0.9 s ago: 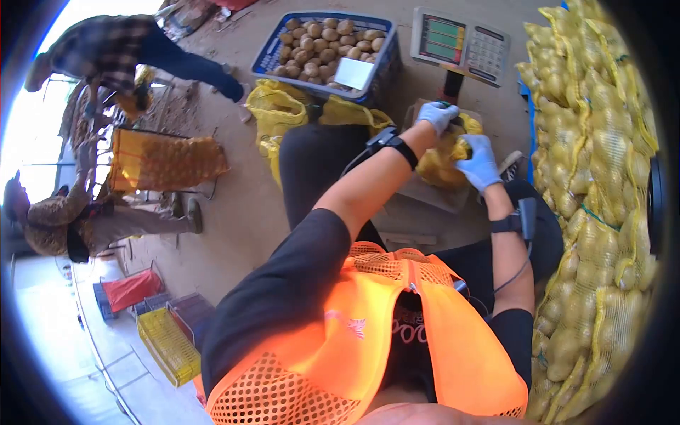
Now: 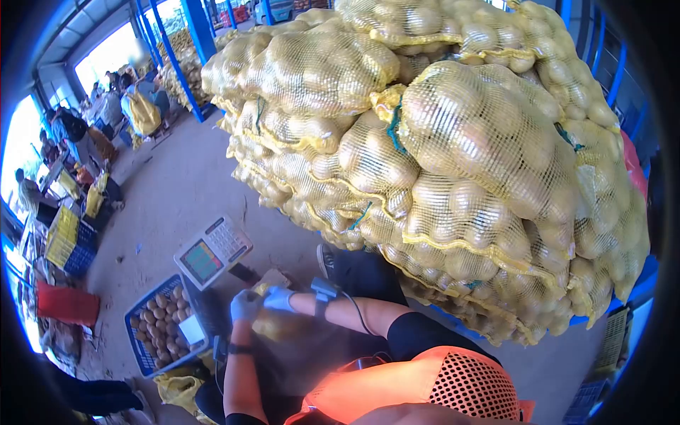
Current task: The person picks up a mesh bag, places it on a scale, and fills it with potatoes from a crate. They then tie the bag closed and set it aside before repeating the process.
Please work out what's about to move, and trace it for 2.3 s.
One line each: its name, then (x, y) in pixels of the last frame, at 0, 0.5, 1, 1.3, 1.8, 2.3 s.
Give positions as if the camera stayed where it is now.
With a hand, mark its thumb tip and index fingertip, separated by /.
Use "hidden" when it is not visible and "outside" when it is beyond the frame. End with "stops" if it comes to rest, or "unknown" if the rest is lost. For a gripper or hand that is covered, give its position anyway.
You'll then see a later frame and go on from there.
left hand: (264, 296)/(257, 296) (266, 312)/(266, 315) (265, 309)/(267, 306) (256, 300)/(261, 300) (261, 310)/(257, 311) (260, 317)/(257, 310)

